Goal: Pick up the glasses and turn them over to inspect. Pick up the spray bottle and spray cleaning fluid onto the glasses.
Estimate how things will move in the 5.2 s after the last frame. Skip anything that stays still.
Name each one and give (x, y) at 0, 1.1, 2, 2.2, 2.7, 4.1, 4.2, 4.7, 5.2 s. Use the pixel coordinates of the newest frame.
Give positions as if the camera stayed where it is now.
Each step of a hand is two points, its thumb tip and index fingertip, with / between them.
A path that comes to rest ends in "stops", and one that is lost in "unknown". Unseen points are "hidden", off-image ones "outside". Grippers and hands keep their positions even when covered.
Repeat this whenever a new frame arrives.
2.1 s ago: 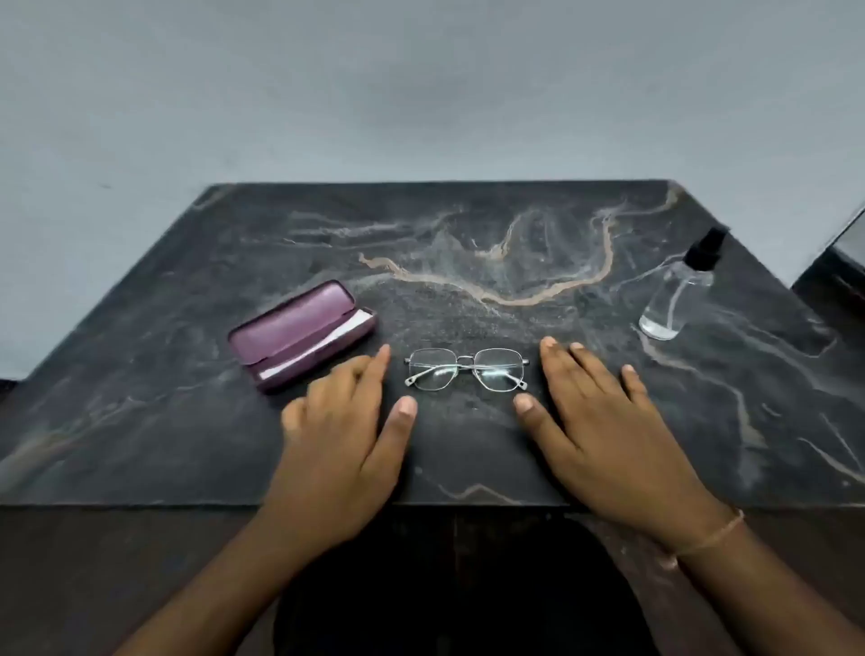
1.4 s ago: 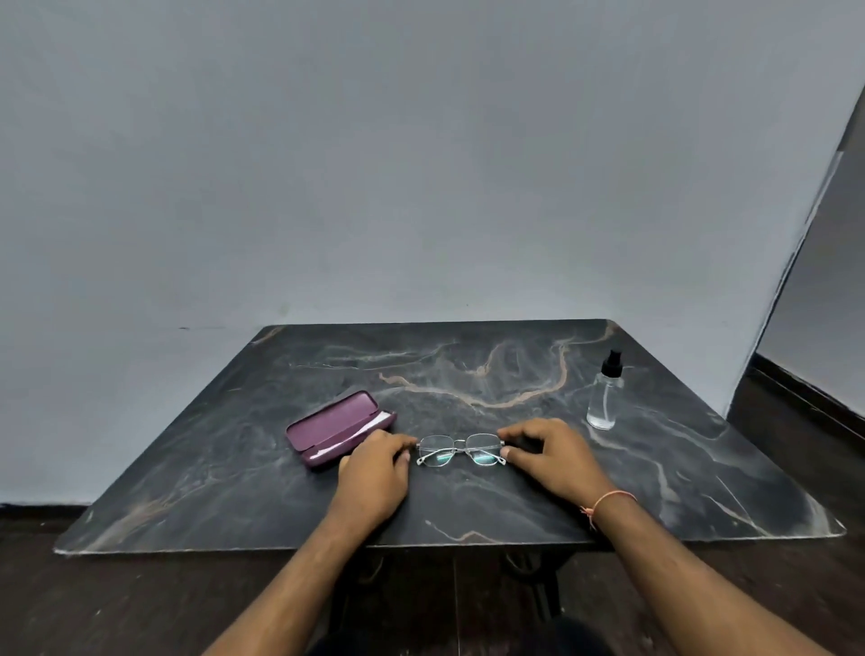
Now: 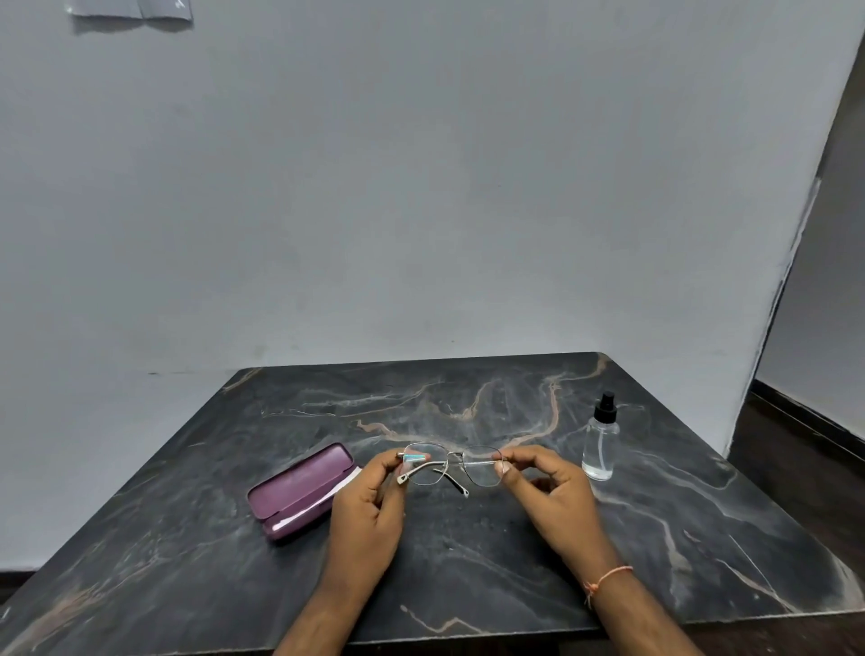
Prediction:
metal-framed glasses: (453, 465) (462, 462) (459, 509) (455, 517) stops
left hand: (405, 469)/(420, 449) (400, 472)/(418, 450) (396, 505)/(413, 495) (394, 509)/(412, 499) (354, 509)/(362, 486) (290, 512)/(286, 495) (292, 505)/(290, 495) (359, 546)/(365, 500) (400, 527)/(416, 508)
right hand: (497, 465)/(495, 453) (510, 459)/(508, 441) (509, 510)/(503, 495) (504, 512)/(499, 497) (517, 516)/(497, 494) (542, 449)/(556, 415) (568, 444)/(598, 404) (575, 437)/(630, 395) (612, 434)/(613, 401)

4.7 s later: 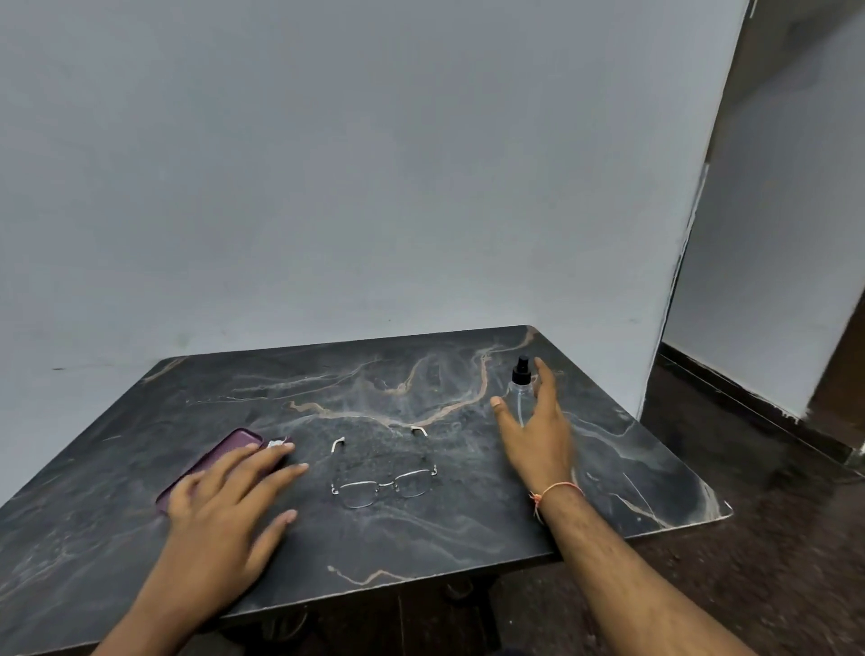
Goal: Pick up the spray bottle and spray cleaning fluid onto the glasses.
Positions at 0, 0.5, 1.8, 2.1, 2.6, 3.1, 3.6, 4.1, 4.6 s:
metal-framed glasses: (385, 483) (385, 483) (399, 421) (400, 418) (393, 419) (391, 416) (391, 416) (391, 416) (385, 409)
clear spray bottle: (520, 395) (520, 413) (421, 450) (419, 453) (456, 435) (457, 436) (448, 436) (452, 455) (394, 481)
left hand: (289, 512)/(296, 469) (330, 491)/(347, 473) (356, 424)/(358, 424) (351, 423)/(354, 424) (334, 419)/(345, 420) (332, 415)/(343, 412) (333, 416)/(344, 412) (329, 416)/(342, 411) (324, 414)/(338, 405)
right hand: (495, 396)/(543, 356) (525, 391)/(527, 362) (396, 455)/(396, 403) (395, 457)/(391, 414) (431, 432)/(433, 389) (435, 432)/(436, 395) (428, 434)/(427, 393) (444, 431)/(447, 393) (375, 439)/(353, 425)

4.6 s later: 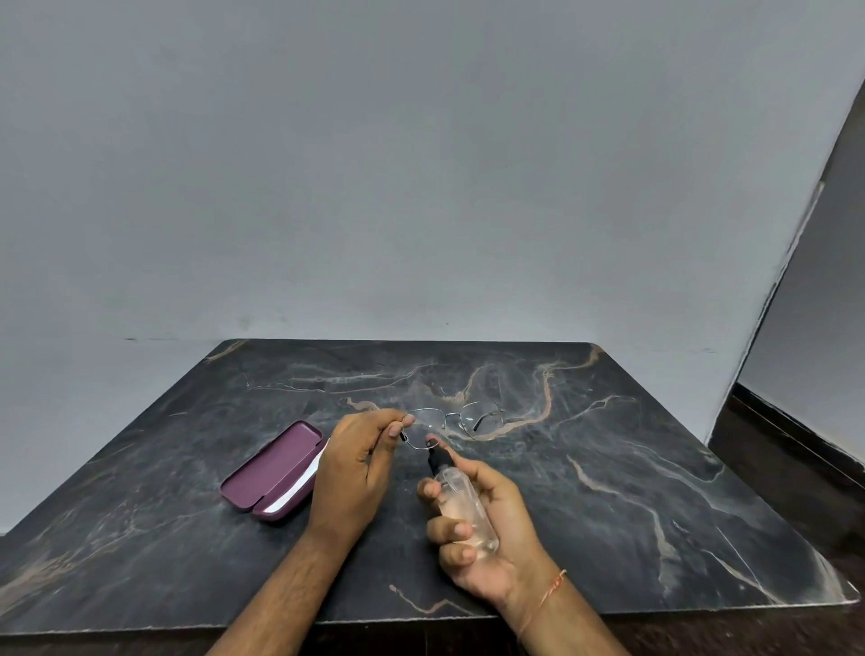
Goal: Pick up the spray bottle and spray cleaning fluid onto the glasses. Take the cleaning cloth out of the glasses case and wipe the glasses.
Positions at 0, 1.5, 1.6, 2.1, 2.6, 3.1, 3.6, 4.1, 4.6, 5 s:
metal-framed glasses: (450, 422) (456, 417) (456, 419) (478, 432) (494, 437) (492, 466) (476, 499) (441, 489) stops
clear spray bottle: (461, 503) (524, 500) (543, 487) (594, 425) (597, 433) stops
white cleaning cloth: (296, 484) (296, 484) (296, 484) (296, 484) (296, 484) (296, 484) (296, 484) (296, 484) (296, 484) (279, 498)
purple glasses case: (276, 471) (276, 471) (276, 471) (276, 471) (276, 471) (276, 471) (276, 471) (312, 458) (301, 464) (290, 460)
left hand: (393, 423)/(405, 414) (388, 417)/(402, 406) (389, 416)/(403, 405) (398, 427)/(410, 416) (406, 429)/(418, 419) (416, 453)/(423, 449) (405, 480)/(412, 476) (311, 477)/(312, 447) (306, 493)/(281, 460) (317, 497)/(278, 444)
right hand: (447, 457)/(424, 439) (529, 463)/(517, 446) (550, 452)/(540, 421) (576, 420)/(597, 378) (551, 427)/(545, 399) (520, 449)/(501, 439) (506, 467)/(493, 448) (522, 457)/(511, 428) (340, 447)/(342, 442) (312, 480)/(329, 462)

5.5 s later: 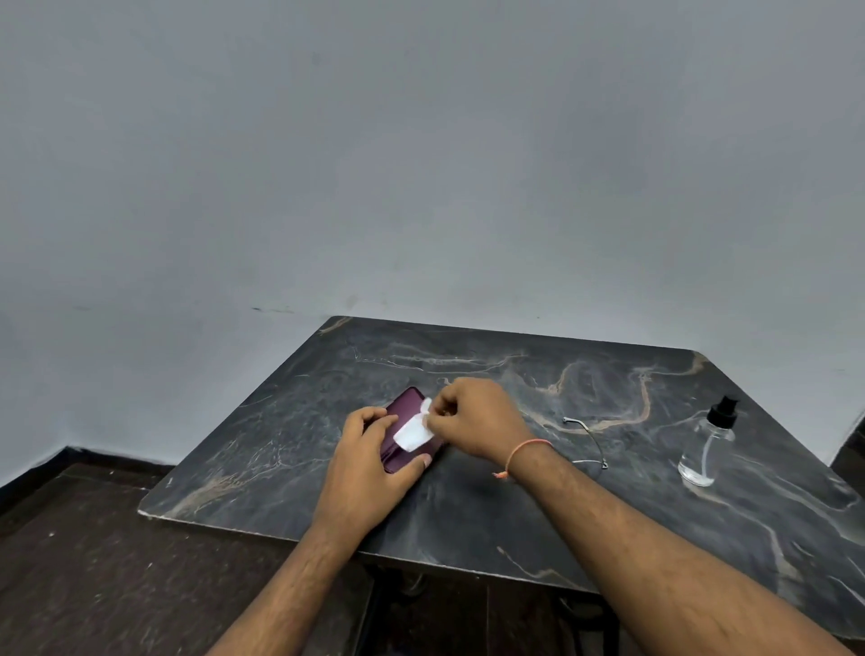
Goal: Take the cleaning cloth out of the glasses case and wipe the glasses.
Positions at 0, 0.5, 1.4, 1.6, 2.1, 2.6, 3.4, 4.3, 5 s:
metal-framed glasses: (584, 454) (584, 454) (584, 454) (584, 454) (584, 454) (584, 454) (584, 454) (597, 467) (604, 455)
white cleaning cloth: (415, 430) (578, 461) (579, 479) (584, 483) (575, 480) (586, 483) (573, 495) (619, 464) (620, 465)
left hand: (427, 456)/(394, 414) (409, 433)/(403, 428) (542, 472)/(556, 475) (546, 475)/(561, 477) (538, 471)/(529, 439) (557, 500)/(559, 460) (530, 468)/(534, 467) (507, 455)/(518, 446) (518, 446)/(525, 437)
right hand: (430, 418)/(435, 422) (573, 458)/(574, 454) (575, 481)/(579, 444) (573, 485)/(578, 440) (568, 493)/(567, 456) (577, 493)/(571, 477) (574, 496)/(564, 464) (610, 455)/(617, 444) (606, 459)/(611, 444)

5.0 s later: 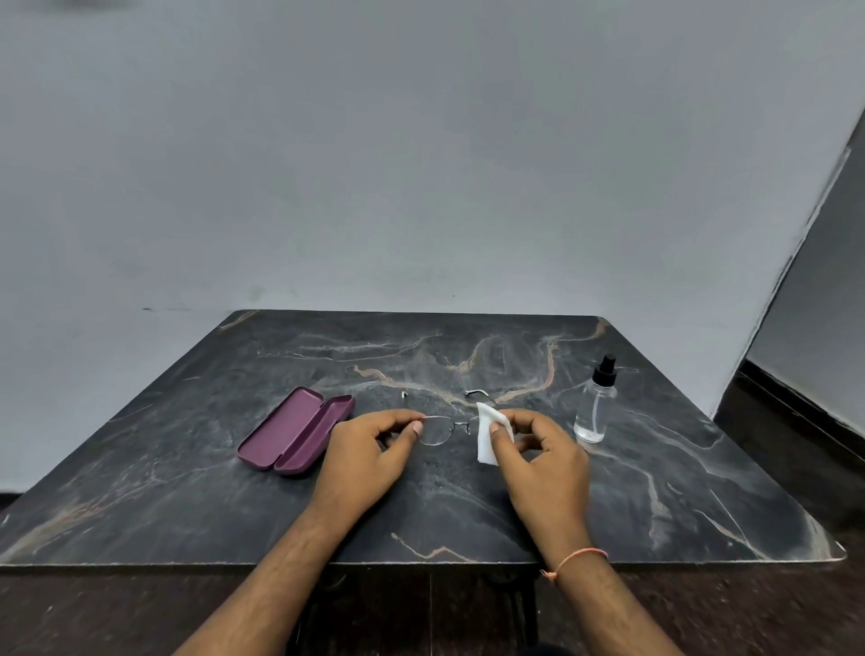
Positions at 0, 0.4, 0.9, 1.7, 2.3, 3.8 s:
metal-framed glasses: (459, 426) (465, 403) (463, 391) (456, 388) (465, 392) (467, 395)
white cleaning cloth: (491, 433) (474, 411) (440, 410) (433, 417) (435, 415) (460, 399)
left hand: (414, 426)/(421, 416) (424, 415)/(430, 399) (420, 417)/(430, 397) (415, 411)/(418, 392) (422, 419)/(428, 399) (420, 415)/(427, 397)
right hand: (495, 428)/(497, 412) (478, 417)/(477, 408) (451, 426)/(444, 407) (444, 434)/(435, 417) (444, 431)/(438, 414) (465, 412)/(461, 393)

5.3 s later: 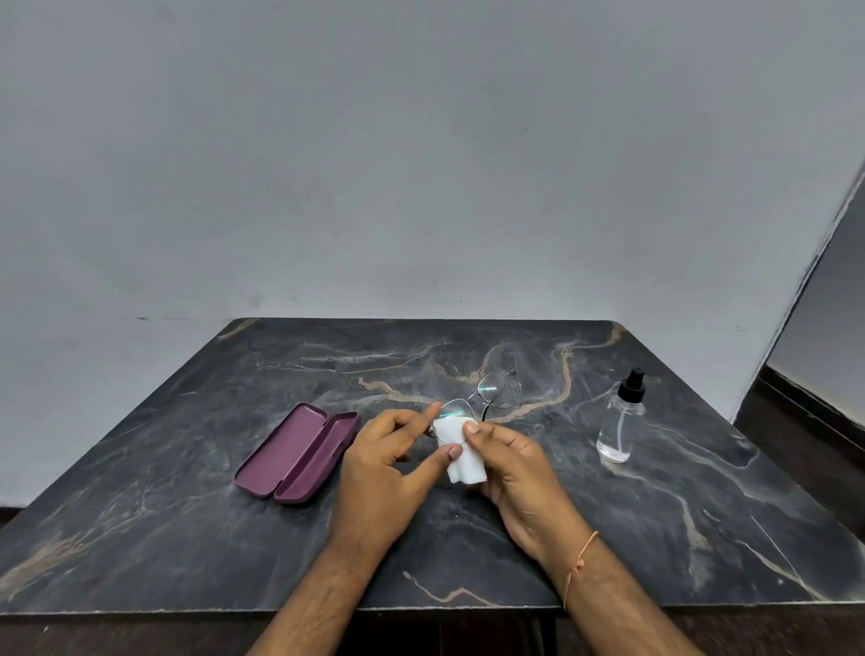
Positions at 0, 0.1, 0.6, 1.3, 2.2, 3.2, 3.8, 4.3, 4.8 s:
right hand: (464, 427)/(446, 433) (467, 427)/(444, 431) (470, 420)/(440, 420) (467, 425)/(438, 423) (458, 432)/(432, 438) (461, 429)/(436, 427) (475, 425)/(443, 433) (483, 414)/(443, 429) (494, 410)/(443, 432)

